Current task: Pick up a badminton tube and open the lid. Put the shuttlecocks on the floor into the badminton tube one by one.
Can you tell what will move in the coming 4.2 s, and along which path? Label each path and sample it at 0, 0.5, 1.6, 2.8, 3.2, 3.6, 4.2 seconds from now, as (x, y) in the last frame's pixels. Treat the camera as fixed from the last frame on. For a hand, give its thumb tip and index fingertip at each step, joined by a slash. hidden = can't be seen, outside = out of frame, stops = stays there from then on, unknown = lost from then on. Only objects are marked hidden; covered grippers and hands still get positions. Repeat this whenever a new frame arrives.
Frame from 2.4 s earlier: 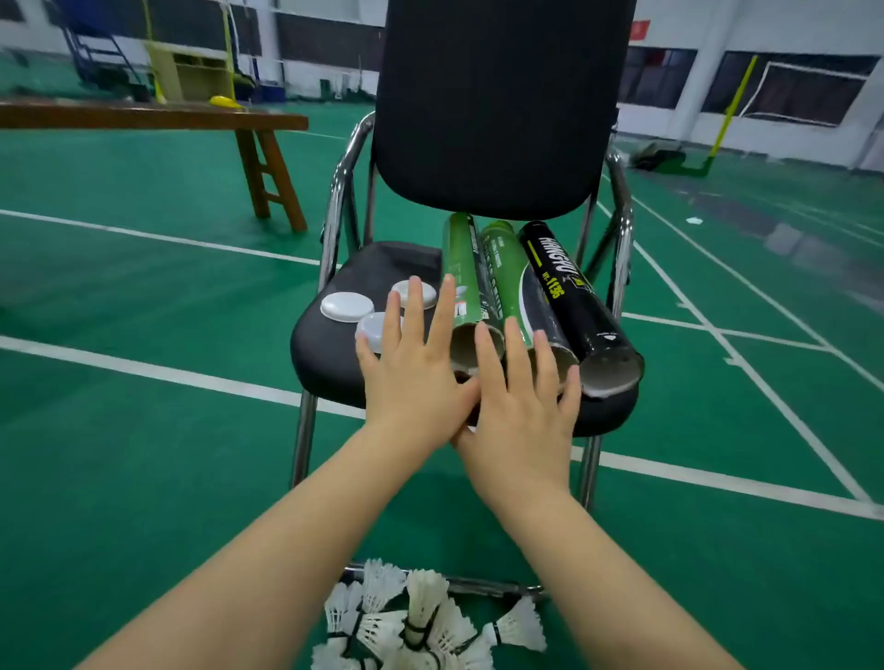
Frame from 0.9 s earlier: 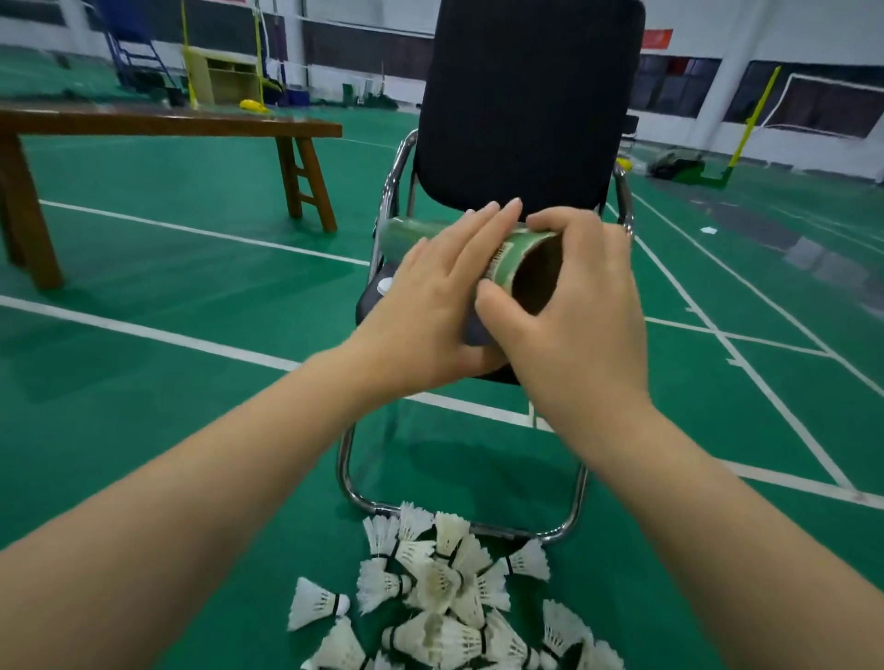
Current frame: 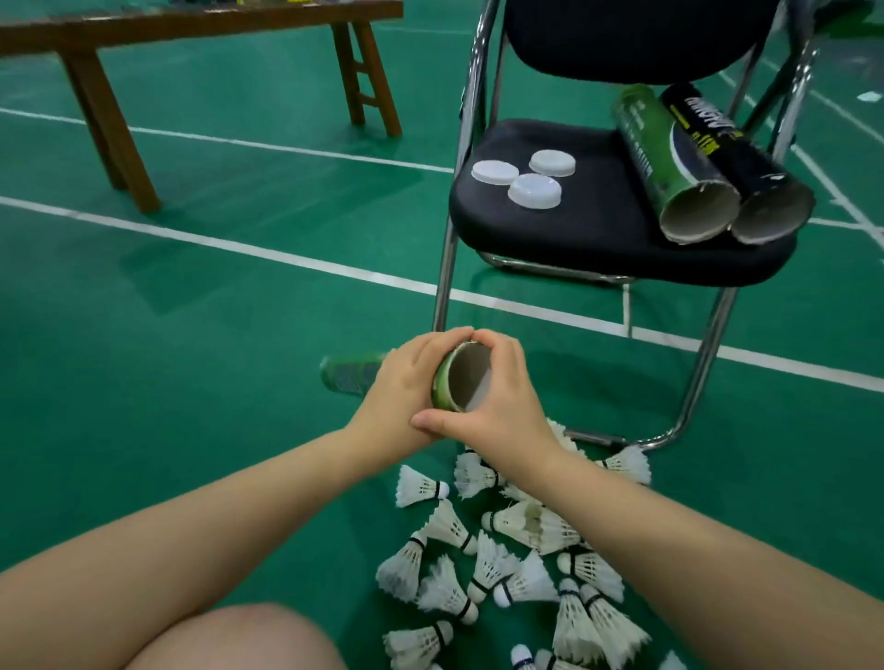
light green shuttlecock tube: (403, 376) (378, 414) (391, 381) (399, 412) (420, 422) (419, 428) (410, 438)
white feather shuttlecock: hidden hidden hidden (473, 386) (492, 400) hidden hidden
white feather shuttlecock: hidden hidden (508, 428) hidden hidden hidden (528, 462)
left hand: (463, 406)/(470, 327) (439, 439)/(447, 375) (460, 404)/(431, 345) (471, 409)/(460, 357) (488, 436)/(476, 368) (479, 450)/(480, 393) (496, 488)/(495, 410)
right hand: (411, 418)/(463, 333) (396, 439)/(441, 381) (468, 488)/(445, 455) (455, 382)/(475, 347) (452, 446)/(472, 449) (458, 463)/(457, 455) (517, 475)/(538, 427)

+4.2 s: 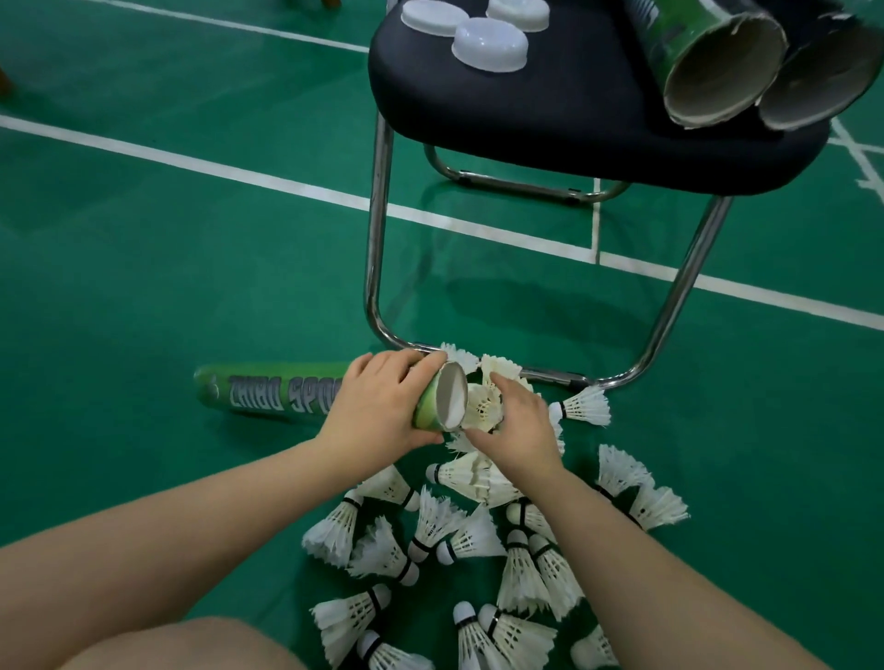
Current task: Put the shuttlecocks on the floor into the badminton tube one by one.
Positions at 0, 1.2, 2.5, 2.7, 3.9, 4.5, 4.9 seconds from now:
light green shuttlecock tube: (329, 392) (376, 389) (344, 396) (342, 386) (352, 356) (329, 378) (340, 401)
white feather shuttlecock: (481, 407) (530, 383) hidden hidden hidden hidden hidden
white feather shuttlecock: (500, 372) (500, 372) (500, 372) (500, 372) (534, 315) (441, 336) hidden
left hand: (440, 445)/(440, 354) (499, 430)/(493, 337) (461, 437)/(442, 342) (449, 422)/(430, 326) (460, 380)/(434, 291) (442, 376)/(424, 303) (454, 409)/(441, 326)
right hand: (466, 425)/(493, 368) (503, 376)/(538, 354) (470, 396)/(449, 370) (510, 372)/(501, 362) (542, 307)/(538, 329) (416, 372)/(405, 368) (377, 435)/(395, 420)

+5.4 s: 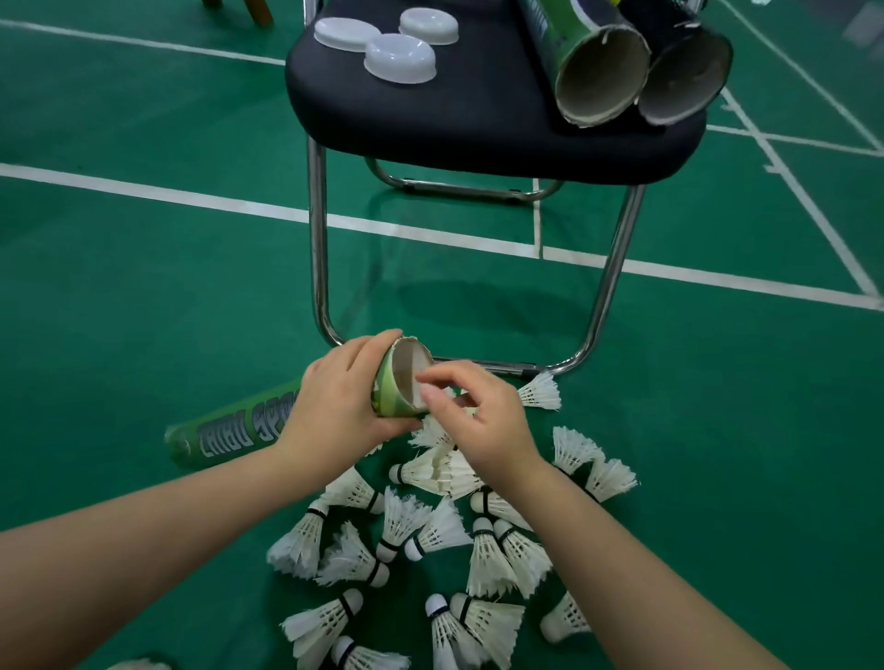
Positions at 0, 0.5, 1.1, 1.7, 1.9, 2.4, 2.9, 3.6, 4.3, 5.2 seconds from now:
light green shuttlecock tube: (297, 412) (314, 407) (309, 389) (302, 409) (302, 421) (294, 429) (289, 433) (257, 420) (274, 430) (268, 456)
white feather shuttlecock: (472, 434) (472, 434) (469, 397) (466, 352) (428, 370) hidden hidden hidden hidden hidden
white feather shuttlecock: (418, 471) (418, 471) (418, 471) (418, 471) (418, 471) (418, 471) (418, 471) (413, 473) (465, 377) (402, 408)
left hand: (423, 426)/(398, 335) (435, 418)/(411, 328) (426, 395)/(396, 309) (427, 417)/(399, 325) (432, 422)/(405, 328) (410, 426)/(392, 331) (415, 445)/(395, 342) (380, 428)/(357, 327) (402, 435)/(380, 337) (406, 451)/(388, 355)
right hand: (424, 387)/(410, 381) (483, 405)/(483, 388) (456, 417)/(480, 381) (475, 338)/(470, 313) (400, 382)/(421, 317) (395, 439)/(402, 446) (435, 383)/(419, 370) (419, 482)/(413, 438) (461, 393)/(471, 361) (389, 453)/(379, 401)

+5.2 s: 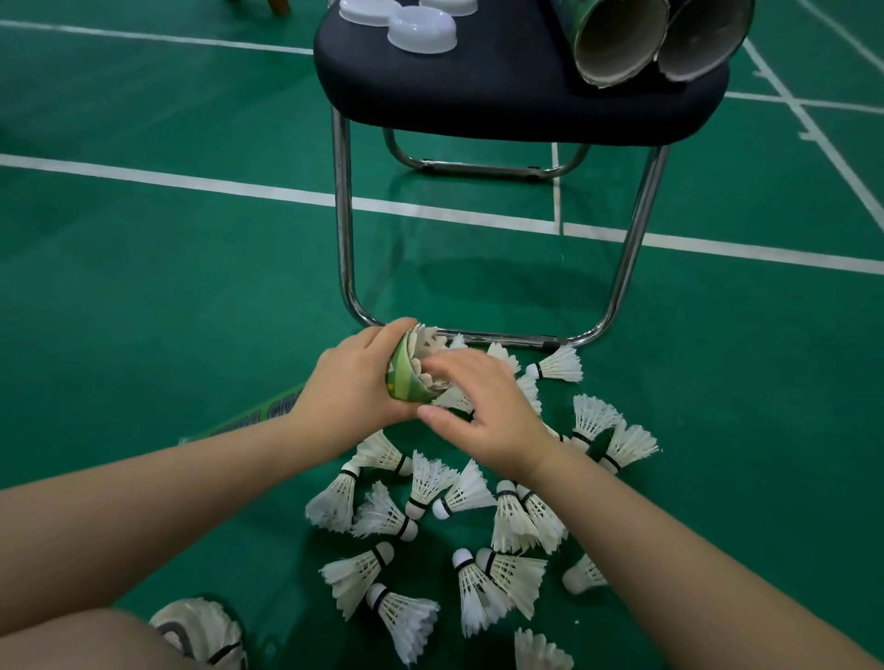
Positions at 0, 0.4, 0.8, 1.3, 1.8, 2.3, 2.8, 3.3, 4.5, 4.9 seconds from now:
light green shuttlecock tube: (309, 409) (324, 423) (340, 418) (350, 418) (353, 424) (360, 425) (358, 425) (364, 428) stops
white feather shuttlecock: (524, 462) (524, 462) (524, 462) (524, 465) (534, 433) (504, 400) (496, 399) hidden hidden hidden
white feather shuttlecock: (511, 519) (511, 519) (511, 519) (511, 519) (511, 519) (511, 519) (511, 519) (511, 519) (519, 491) (573, 389)
left hand: (435, 406)/(416, 318) (442, 435)/(437, 345) (468, 439)/(455, 333) (479, 442)/(467, 343) (486, 452)/(477, 353) (493, 452)/(484, 355) (488, 447)/(477, 354) (478, 452)/(485, 365) (498, 458)/(484, 356) (495, 459)/(482, 356)
right hand: (421, 400)/(409, 358) (394, 456)/(398, 437) (518, 355)/(508, 349) (546, 473)/(524, 441) (540, 454)/(536, 408) (473, 411)/(477, 347) (479, 433)/(476, 431) (455, 450)/(464, 457) (510, 512)/(535, 479) (571, 408)/(587, 373)

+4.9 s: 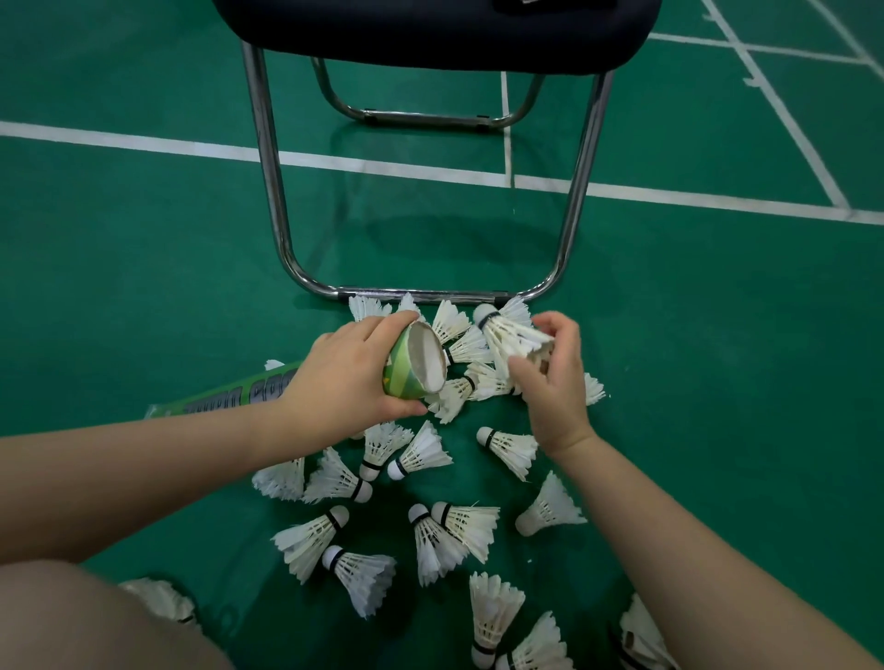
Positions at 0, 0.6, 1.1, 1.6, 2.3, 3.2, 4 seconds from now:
white feather shuttlecock: (510, 336) (433, 344) (424, 356) hidden hidden hidden hidden
white feather shuttlecock: (510, 449) (510, 449) (510, 449) (510, 449) (515, 404) (436, 348) hidden
left hand: (434, 411)/(417, 307) (428, 403)/(412, 305) (410, 403)/(416, 318) (434, 418)/(423, 316) (443, 421)/(434, 323) (432, 404)/(416, 308) (436, 409)/(423, 314)
right hand: (507, 354)/(523, 318) (422, 354)/(431, 319) (371, 415)/(363, 391) (492, 345)/(482, 337) (497, 426)/(520, 397) (444, 382)/(434, 346) (437, 359)/(418, 354)

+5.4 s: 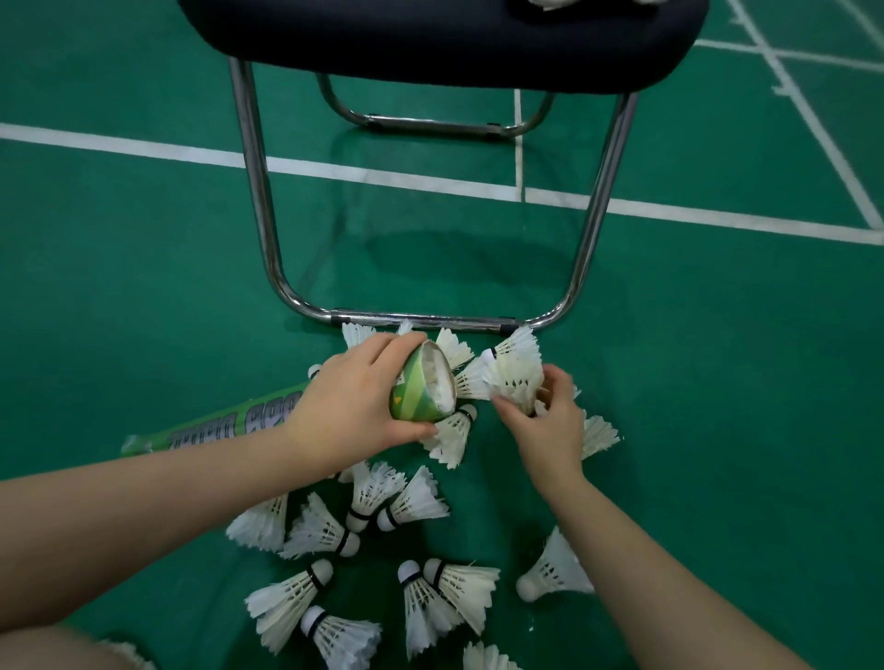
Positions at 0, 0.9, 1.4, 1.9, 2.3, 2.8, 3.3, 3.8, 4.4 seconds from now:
light green shuttlecock tube: (287, 416) (259, 429) (267, 429) (269, 428) (281, 427) (286, 428) (276, 414) (297, 413) (307, 412)
white feather shuttlecock: (517, 373) (439, 366) (419, 379) (411, 376) (416, 379) hidden hidden hidden hidden
white feather shuttlecock: (452, 435) (452, 435) (452, 435) (452, 435) (452, 435) (452, 435) (452, 435) (494, 438) (504, 437)
left hand: (446, 432)/(429, 326) (421, 431)/(406, 327) (416, 434)/(419, 325) (417, 432)/(415, 341) (415, 432)/(420, 361) (371, 433)/(404, 372) (416, 424)/(391, 316) (445, 431)/(427, 330) (455, 429)/(441, 329)
right hand: (491, 392)/(528, 363) (404, 393)/(456, 337) (381, 427)/(418, 346) (365, 439)/(390, 361) (392, 427)/(392, 381) (372, 442)/(387, 452) (474, 375)/(470, 357) (477, 443)/(519, 420) (499, 443)/(528, 416)

